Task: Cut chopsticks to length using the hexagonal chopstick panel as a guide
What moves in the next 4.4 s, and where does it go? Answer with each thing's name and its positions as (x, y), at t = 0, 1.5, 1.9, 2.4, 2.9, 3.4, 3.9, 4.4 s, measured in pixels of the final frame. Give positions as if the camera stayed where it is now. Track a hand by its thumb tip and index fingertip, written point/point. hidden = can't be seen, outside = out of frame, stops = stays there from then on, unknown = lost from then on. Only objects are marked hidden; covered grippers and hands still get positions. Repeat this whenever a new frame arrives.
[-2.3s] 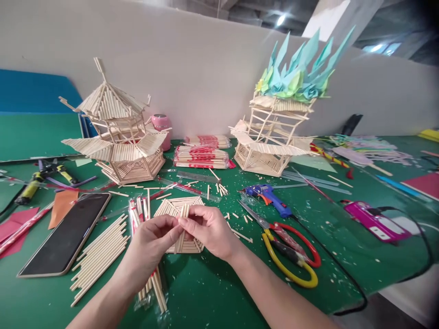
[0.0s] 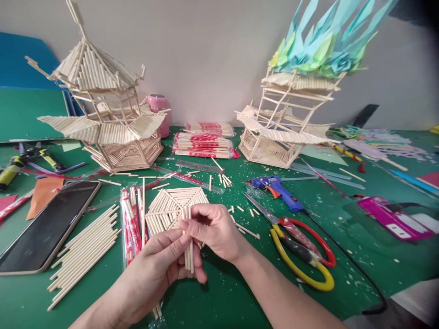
small bunch of short wooden chopsticks: (188, 239) (167, 216) (162, 217) (161, 216) (184, 234) (183, 237) (183, 241) (185, 233)
left hand: (193, 231)/(201, 253) (174, 215)/(178, 215) (168, 213)/(172, 208) (171, 213)/(176, 211) (190, 232)/(199, 240) (188, 233)/(197, 237) (190, 232)/(199, 242) (192, 232)/(201, 241)
right hand: (180, 223)/(189, 234) (190, 230)/(183, 231) (179, 236)/(167, 239) (184, 227)/(173, 221) (182, 213)/(195, 233) (182, 211)/(196, 232) (176, 220)/(189, 235) (179, 216)/(194, 233)

